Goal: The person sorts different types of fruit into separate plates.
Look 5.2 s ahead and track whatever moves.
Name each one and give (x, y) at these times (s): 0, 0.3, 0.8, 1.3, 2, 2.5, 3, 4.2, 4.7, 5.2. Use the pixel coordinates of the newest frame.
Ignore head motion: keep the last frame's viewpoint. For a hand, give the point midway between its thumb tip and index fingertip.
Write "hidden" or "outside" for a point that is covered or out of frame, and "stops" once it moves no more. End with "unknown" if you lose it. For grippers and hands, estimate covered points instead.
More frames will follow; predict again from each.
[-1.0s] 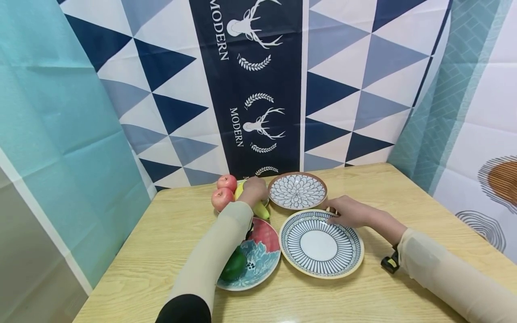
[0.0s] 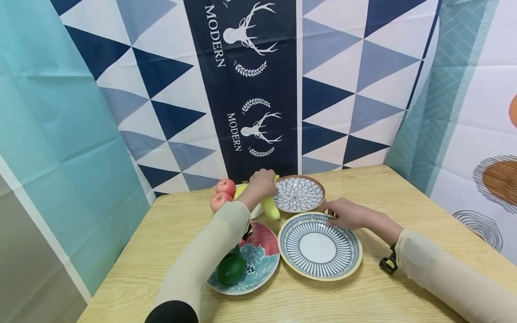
yellow banana: (269, 205) (282, 211) (300, 236) (306, 248) (307, 247) stops
yellow banana: (240, 192) (240, 192) (240, 192) (240, 192) (240, 192) (240, 192) (240, 192) (240, 192) (250, 208) (252, 208)
left hand: (281, 187) (297, 193) (318, 219) (325, 230) (329, 230) (317, 209) (283, 190) (261, 191) stops

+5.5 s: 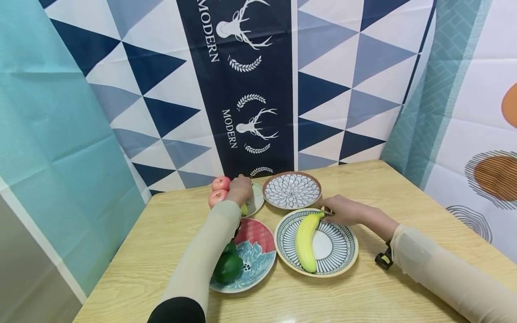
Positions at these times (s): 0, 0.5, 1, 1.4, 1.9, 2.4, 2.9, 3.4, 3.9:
yellow banana: (244, 208) (244, 206) (247, 199) (257, 198) (271, 207) (284, 223) (287, 230) stops
left hand: (256, 190) (257, 189) (263, 184) (274, 181) (293, 187) (310, 205) (314, 212) (314, 215) (312, 209)

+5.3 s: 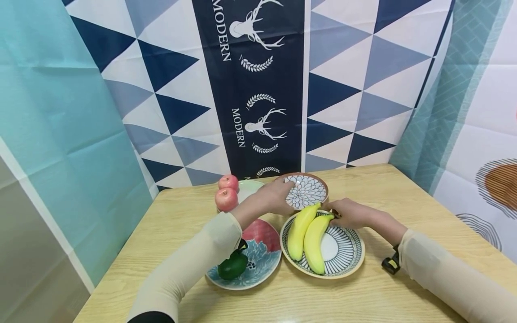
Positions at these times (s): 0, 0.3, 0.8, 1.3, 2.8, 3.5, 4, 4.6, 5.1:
red apple: (226, 199) (226, 199) (226, 199) (226, 199) (226, 199) (235, 200) (233, 199) (233, 200) (250, 185)
left hand: (303, 197) (296, 194) (265, 190) (245, 195) (241, 195) (243, 196) (244, 197) (245, 197) (261, 185)
right hand: (333, 217) (333, 217) (333, 217) (333, 218) (334, 183) (326, 177) (328, 182) stops

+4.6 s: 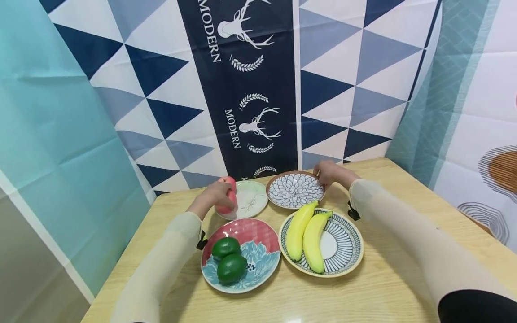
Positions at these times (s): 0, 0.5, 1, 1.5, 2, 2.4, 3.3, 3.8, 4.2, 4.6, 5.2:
red apple: (226, 203) (243, 187) (275, 181) (289, 184) (293, 183) (291, 182) (285, 178) stops
left hand: (242, 199) (257, 185) (288, 180) (304, 183) (309, 181) (310, 181) (287, 179) (269, 179) (257, 180) (248, 184) (243, 186)

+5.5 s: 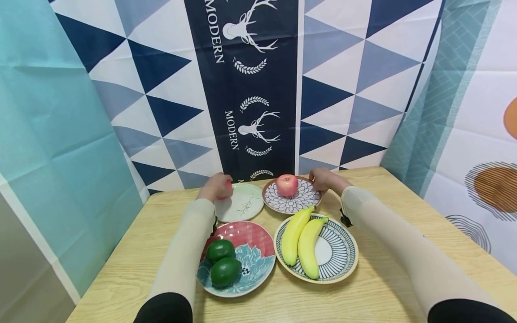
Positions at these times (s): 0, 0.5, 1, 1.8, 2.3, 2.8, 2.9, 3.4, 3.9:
red apple: (228, 188) (229, 188) (240, 184) (271, 186) (290, 192) (296, 197) (297, 198) (292, 201) (289, 200)
left hand: (239, 186) (242, 185) (254, 183) (285, 187) (302, 193) (310, 199) (312, 200) (309, 198) (296, 189)

